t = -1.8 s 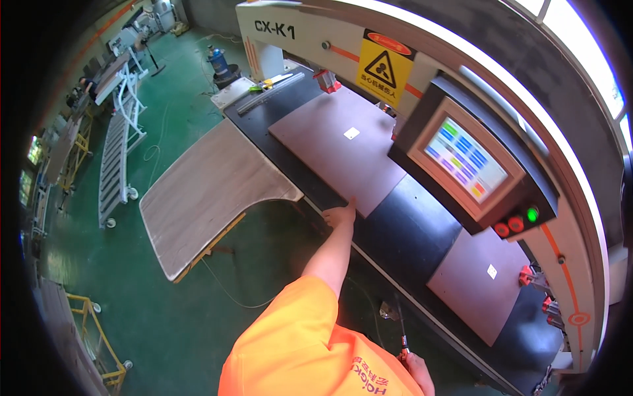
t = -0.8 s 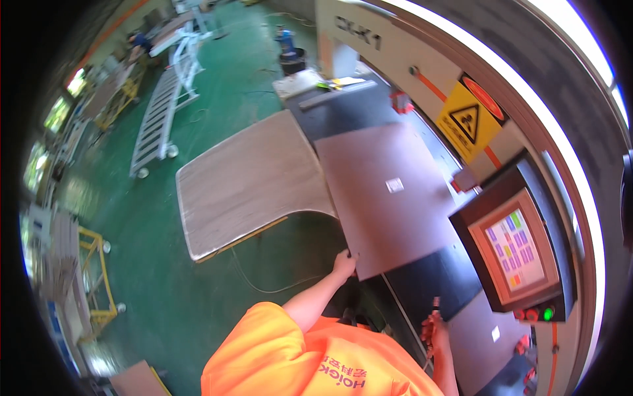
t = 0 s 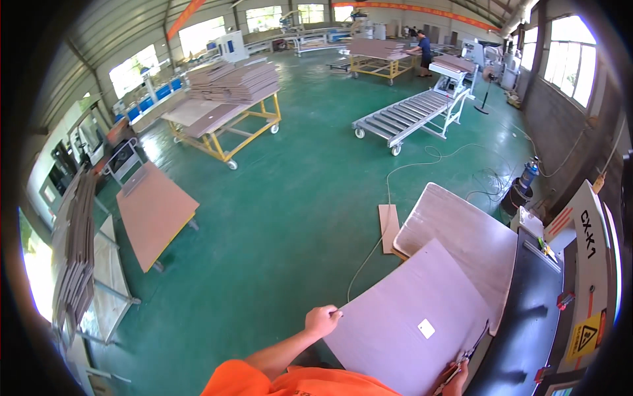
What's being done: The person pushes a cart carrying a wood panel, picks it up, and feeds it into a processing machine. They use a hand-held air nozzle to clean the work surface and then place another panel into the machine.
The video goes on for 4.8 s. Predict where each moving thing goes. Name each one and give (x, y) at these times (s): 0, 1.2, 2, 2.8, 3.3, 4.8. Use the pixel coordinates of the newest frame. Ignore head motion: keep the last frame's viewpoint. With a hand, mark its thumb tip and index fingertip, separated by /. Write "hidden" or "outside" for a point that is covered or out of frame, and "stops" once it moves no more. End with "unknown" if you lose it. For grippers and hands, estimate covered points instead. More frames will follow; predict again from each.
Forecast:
hand-held air nozzle: (465, 358) (266, 131) (235, 118) (212, 121) (203, 117) (205, 136)
brown wood panel with white label: (413, 325) (245, 170) (224, 150) (205, 143) (202, 136) (196, 127)
left hand: (337, 315)/(333, 316) (194, 180)/(195, 186) (187, 138)/(186, 144) (170, 135)/(172, 137) (181, 129)/(183, 132) (186, 137)/(185, 141)
right hand: (467, 359)/(456, 361) (269, 133)/(262, 143) (235, 117)/(233, 122) (212, 119)/(209, 123) (204, 116)/(201, 119) (204, 136)/(201, 140)

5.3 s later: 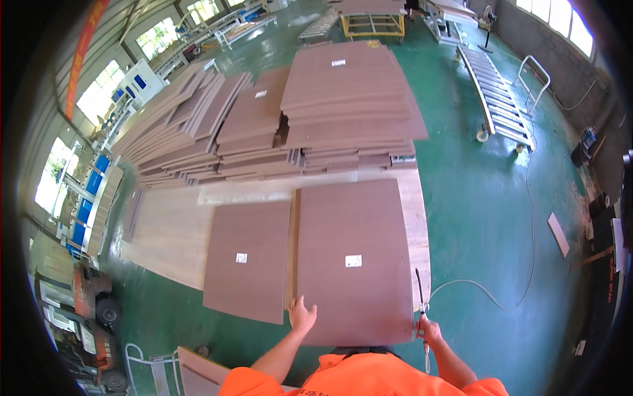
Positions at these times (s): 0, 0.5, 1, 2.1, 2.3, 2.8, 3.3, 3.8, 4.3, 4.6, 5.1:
hand-held air nozzle: (423, 312) (460, 308) (462, 237) (416, 321) (365, 325) (291, 309) (354, 262) (332, 106) (329, 123) (412, 124) (412, 220)
brown wood panel with yellow sticker: (338, 74) (338, 74) (338, 97) (309, 265) (276, 272) (247, 262) (262, 261) (252, 258) (237, 255) stops
small brown wood panel with white label: hidden hidden (346, 77) (346, 77) (346, 77) (346, 77) (346, 77) (343, 78) (348, 92) (342, 135) (312, 198)
left hand: (315, 305)/(303, 296) (360, 113)/(348, 95) (356, 137)/(353, 129) (249, 301)/(255, 314) (231, 296)/(235, 308) (208, 280)/(208, 283) (222, 292)/(214, 288) (226, 308)/(214, 301) (254, 256)/(249, 252) (273, 164)/(283, 170) (248, 236)/(251, 247)
right hand: (423, 317)/(417, 326) (456, 315)/(449, 326) (457, 241)/(447, 245) (409, 334)/(415, 334) (360, 336)/(367, 335) (290, 323)/(294, 322) (343, 269)/(349, 273) (342, 123)/(344, 104) (341, 139)/(340, 128) (405, 139)/(411, 144) (398, 224)/(400, 222)

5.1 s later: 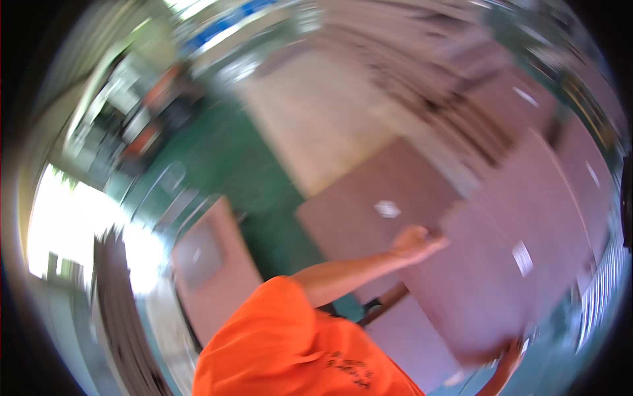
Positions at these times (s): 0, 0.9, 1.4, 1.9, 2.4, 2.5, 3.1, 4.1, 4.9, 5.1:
hand-held air nozzle: (521, 346) (325, 226) (300, 227) (262, 213) (256, 227) (269, 232) (512, 300) (556, 218) (471, 349) (388, 277)
small brown wood panel with white label: (500, 252) (198, 257) (192, 277) (193, 262) (197, 252) stops
small brown wood panel with white label: (589, 173) (589, 173) (589, 173) (589, 173) (589, 173) (589, 173) (589, 173) (582, 202) (482, 230) (350, 174)
left hand: (442, 242)/(427, 246) (196, 284)/(197, 280) (196, 286)/(197, 288) (194, 272)/(195, 274) (243, 295)/(242, 304) (261, 287)/(266, 293) (268, 261)/(268, 261) (415, 234)/(416, 226) (428, 228)/(437, 223) (278, 195)/(294, 181)
right hand: (514, 339)/(514, 336) (319, 232)/(325, 235) (297, 234)/(304, 240) (261, 226)/(266, 230) (255, 234)/(258, 238) (265, 238)/(269, 245) (499, 290)/(497, 296) (548, 239)/(559, 228) (458, 343)/(467, 330) (371, 280)/(375, 268)

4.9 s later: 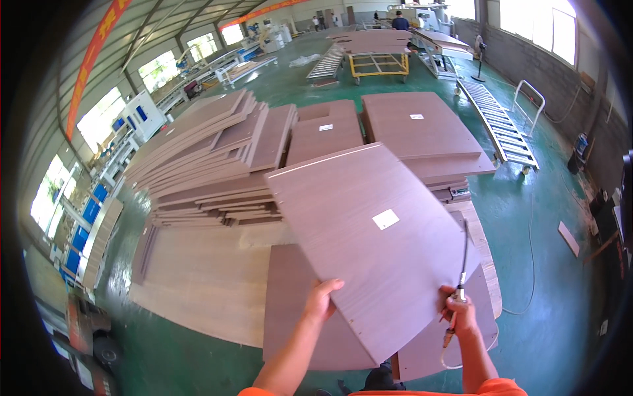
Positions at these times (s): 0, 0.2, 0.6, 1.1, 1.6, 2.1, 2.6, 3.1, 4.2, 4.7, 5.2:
hand-held air nozzle: (460, 292) (355, 335) outside outside outside outside outside outside (491, 352) (507, 302) (524, 276)
small brown wood panel with white label: (371, 243) (255, 309) outside outside outside outside outside outside hidden hidden hidden
brown wood panel with drilled holes: (417, 123) (417, 123) (417, 123) (417, 123) (417, 123) (417, 123) (417, 123) (417, 123) (412, 128) (435, 171) (457, 233)
left hand: (336, 285)/(339, 276) (231, 365)/(231, 347) outside outside outside outside outside outside (435, 166)/(421, 150) (427, 206)/(411, 190) (433, 268)/(431, 259)
right hand: (447, 302)/(441, 291) (349, 349)/(341, 340) outside outside outside outside outside outside (486, 363)/(482, 368) (505, 298)/(496, 305) (515, 273)/(515, 276)

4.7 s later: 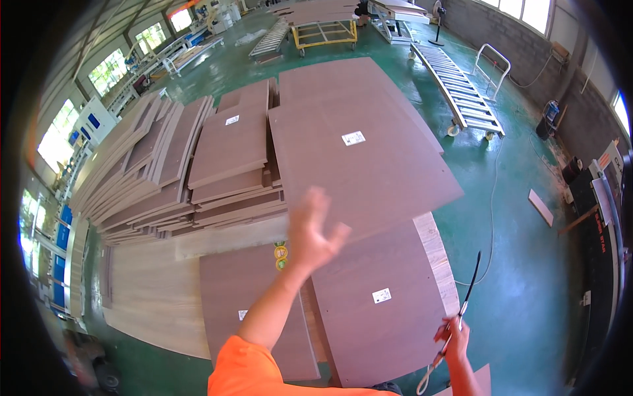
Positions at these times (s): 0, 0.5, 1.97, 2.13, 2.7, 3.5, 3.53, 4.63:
hand-held air nozzle: (459, 319) (481, 293) (593, 325) (593, 322) hidden hidden hidden (618, 240)
brown wood panel with drilled holes: (358, 158) (414, 254) (613, 270) (612, 272) (620, 248) (623, 221) (623, 219) (612, 210)
left hand: (337, 217)/(316, 196) (351, 294)/(353, 277) (598, 261)/(596, 262) (601, 261)/(599, 262) (614, 241)/(612, 239) (620, 215)/(617, 213) (620, 214)/(617, 212) (609, 218)/(609, 216)
right hand: (456, 316)/(446, 322) (470, 289)/(470, 292) (590, 322)/(589, 323) (592, 319)/(589, 321) unknown

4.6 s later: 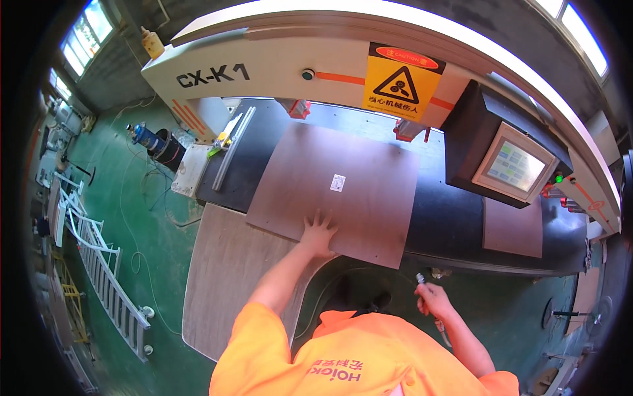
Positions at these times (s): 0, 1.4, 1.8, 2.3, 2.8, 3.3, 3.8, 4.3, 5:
hand-held air nozzle: (422, 284) (428, 303) (443, 313) (503, 339) (518, 316) (532, 297) (542, 288) (534, 299) (543, 284)
brown wood panel with drilled holes: (336, 190) (355, 178) stops
square brown wood panel with drilled holes: (512, 226) (512, 226) (512, 226) (519, 216) (518, 239) (509, 258) (516, 239) (516, 239) (521, 223)
left hand: (334, 252)/(336, 225) (311, 78)/(316, 83) (349, 144)/(349, 154) (480, 257)/(481, 239) (497, 308)/(507, 295) (495, 297)/(501, 272) (499, 178)/(490, 158) (517, 188)/(515, 165) (508, 271)/(513, 250)
right hand: (421, 286)/(418, 295) (427, 305)/(420, 311) (442, 316)/(433, 322) (501, 340)/(494, 345) (517, 313)/(513, 317) (528, 298)/(528, 299) (539, 286)/(538, 285) (531, 299)/(531, 295) (541, 282)/(539, 290)

